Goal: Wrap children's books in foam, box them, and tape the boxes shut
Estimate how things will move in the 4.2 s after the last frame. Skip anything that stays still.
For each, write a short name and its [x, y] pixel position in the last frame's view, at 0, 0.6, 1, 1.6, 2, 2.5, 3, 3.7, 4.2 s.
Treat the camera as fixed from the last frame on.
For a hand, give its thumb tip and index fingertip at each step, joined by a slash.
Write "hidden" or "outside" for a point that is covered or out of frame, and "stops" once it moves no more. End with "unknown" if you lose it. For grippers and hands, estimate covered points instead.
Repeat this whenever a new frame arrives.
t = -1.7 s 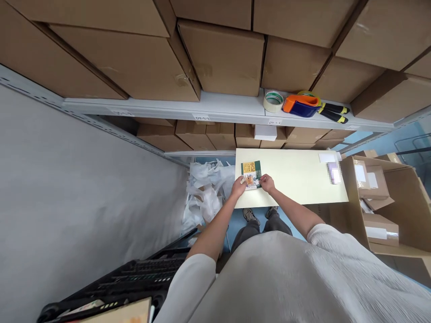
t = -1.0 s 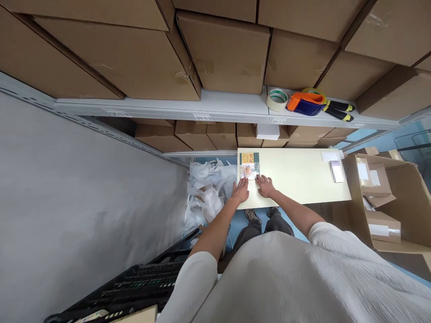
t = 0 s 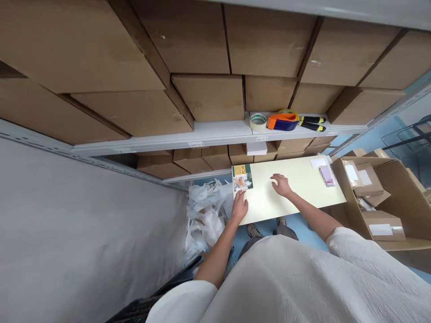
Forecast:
black and yellow utility knife: [312, 127] [312, 127] [314, 126] [315, 174] [313, 176] [317, 179] stops
orange and blue tape dispenser: [283, 121] [283, 121] [283, 121] [283, 121] [283, 121] [283, 121] [285, 122] [307, 173] [308, 179]
left hand: [245, 200]/[246, 191] [267, 206]/[267, 200] [275, 207]/[274, 203] [279, 204]/[280, 200] [276, 208]/[276, 205] [275, 203]/[274, 199] [267, 207]/[266, 204] [279, 204]/[279, 201] [280, 207]/[279, 206]
right hand: [273, 182]/[269, 179] [313, 130]/[313, 129] [317, 132]/[317, 128] [317, 182]/[316, 179] [315, 183]/[314, 182] [299, 135]/[295, 128] [290, 127]/[288, 123] [303, 180]/[304, 179] [304, 187]/[303, 183]

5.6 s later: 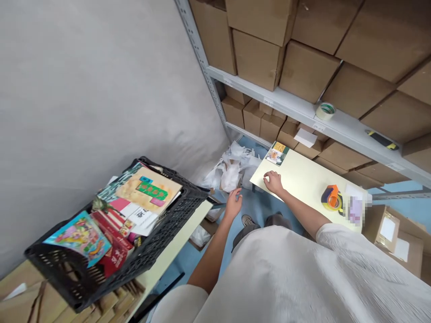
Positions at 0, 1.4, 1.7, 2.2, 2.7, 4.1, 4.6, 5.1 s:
white foam sheet: hidden [225, 172] [224, 179] [221, 168] [233, 156] [274, 181] [274, 183] [271, 179]
left hand: [240, 195]/[242, 189] [227, 180]/[225, 177] [226, 183]/[223, 179] [222, 178]/[220, 173] [229, 167]/[230, 162] [272, 188]/[274, 183] [264, 180]/[266, 172] [268, 180]/[268, 168]
right hand: [265, 178]/[264, 178] [233, 168]/[230, 168] [224, 178]/[220, 176] [223, 163]/[222, 162] [237, 147]/[237, 144] [282, 190]/[286, 184] [281, 192]/[287, 185] [285, 181]/[288, 177]

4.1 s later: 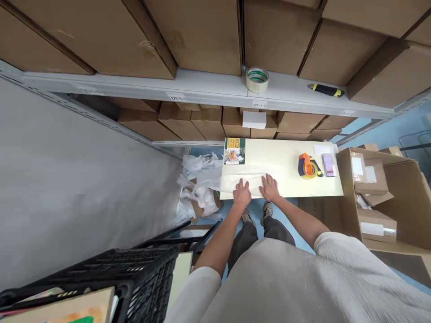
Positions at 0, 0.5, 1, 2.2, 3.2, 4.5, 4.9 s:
children's book with green and yellow cover: [234, 151] [234, 151] [234, 151] [239, 152] [257, 169] stops
white foam sheet: [248, 182] [248, 184] [244, 182] [247, 179] [256, 179] [254, 173] [255, 173]
left hand: [249, 191]/[249, 183] [236, 188]/[234, 178] [241, 184]/[235, 171] [243, 187]/[238, 174] [252, 178]/[248, 168] [253, 184]/[251, 173] [247, 183]/[253, 173]
right hand: [261, 187]/[261, 177] [261, 188]/[263, 177] [259, 175]/[260, 169] [247, 159]/[247, 162] [267, 178]/[267, 180] [261, 175]/[259, 172] [256, 179]/[253, 178]

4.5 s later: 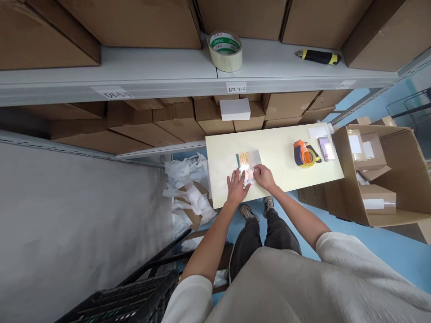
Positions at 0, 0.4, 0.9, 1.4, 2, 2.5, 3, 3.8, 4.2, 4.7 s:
children's book with green and yellow cover: [249, 166] [249, 166] [251, 168] [246, 165] [233, 173] [244, 170] [265, 162] [250, 162] [248, 165] [267, 157]
white foam sheet: [248, 170] [249, 170] [250, 171] [247, 168] [234, 174] [244, 172] [262, 165] [247, 165] [245, 167] [263, 160]
left hand: [249, 183]/[245, 171] [242, 183]/[246, 171] [250, 179]/[248, 171] [244, 173]/[247, 168] [229, 176]/[227, 175] [237, 175]/[234, 169] [259, 168]/[255, 161] [236, 166]/[239, 165] [239, 174]/[239, 170] [261, 170]/[259, 162]
right hand: [256, 173]/[253, 169] [251, 178]/[248, 176] [260, 168]/[260, 166] [248, 168]/[251, 164] [245, 169]/[244, 168] [256, 170]/[256, 167] [276, 164]/[275, 161] [262, 161]/[260, 161] [260, 168]/[260, 164] [277, 164]/[276, 161]

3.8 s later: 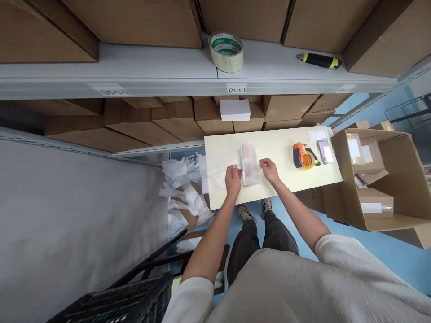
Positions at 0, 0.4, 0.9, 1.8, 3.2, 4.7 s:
children's book with green and yellow cover: [249, 164] [246, 166] [266, 159] stops
black and yellow utility knife: [314, 156] [314, 156] [314, 156] [309, 153] [245, 172] [239, 180]
white foam sheet: [246, 167] [244, 169] [262, 162] stops
left hand: [234, 167]/[238, 167] [237, 175]/[237, 172] [259, 172]/[258, 164] [269, 180]/[269, 172] [221, 193]/[223, 183] [217, 194]/[220, 185]
right hand: [261, 163]/[259, 163] [259, 170]/[259, 166] [275, 166]/[275, 163] [313, 162]/[310, 153] [247, 175]/[249, 178] [243, 183]/[243, 184]

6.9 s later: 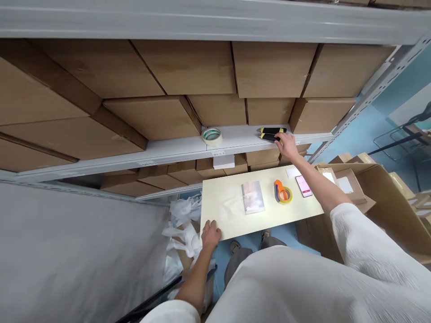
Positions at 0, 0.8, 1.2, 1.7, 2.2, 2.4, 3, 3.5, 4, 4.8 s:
children's book with green and yellow cover: [253, 197] [253, 197] [253, 197] [252, 195] [238, 197] [232, 201] [233, 201] [226, 201] [212, 194] [209, 194]
white foam sheet: [245, 200] [245, 200] [245, 200] [247, 197] [238, 198] [233, 202] [233, 202] [226, 202] [212, 195] [209, 195]
left hand: [217, 230]/[215, 222] [227, 222]/[226, 213] [228, 220]/[230, 211] [246, 216]/[250, 207] [233, 208]/[236, 205] [226, 206]/[228, 207] [228, 213]/[225, 207] [222, 209]/[220, 204] [210, 203]/[208, 198] [217, 208]/[219, 202]
right hand: [276, 140]/[274, 137] [260, 177]/[256, 175] [256, 207]/[257, 201] [258, 205]/[262, 198] [246, 196]/[245, 197] [244, 203]/[243, 203] [245, 208]/[246, 204] [236, 209]/[238, 205] [220, 203]/[221, 201] [232, 205]/[231, 202]

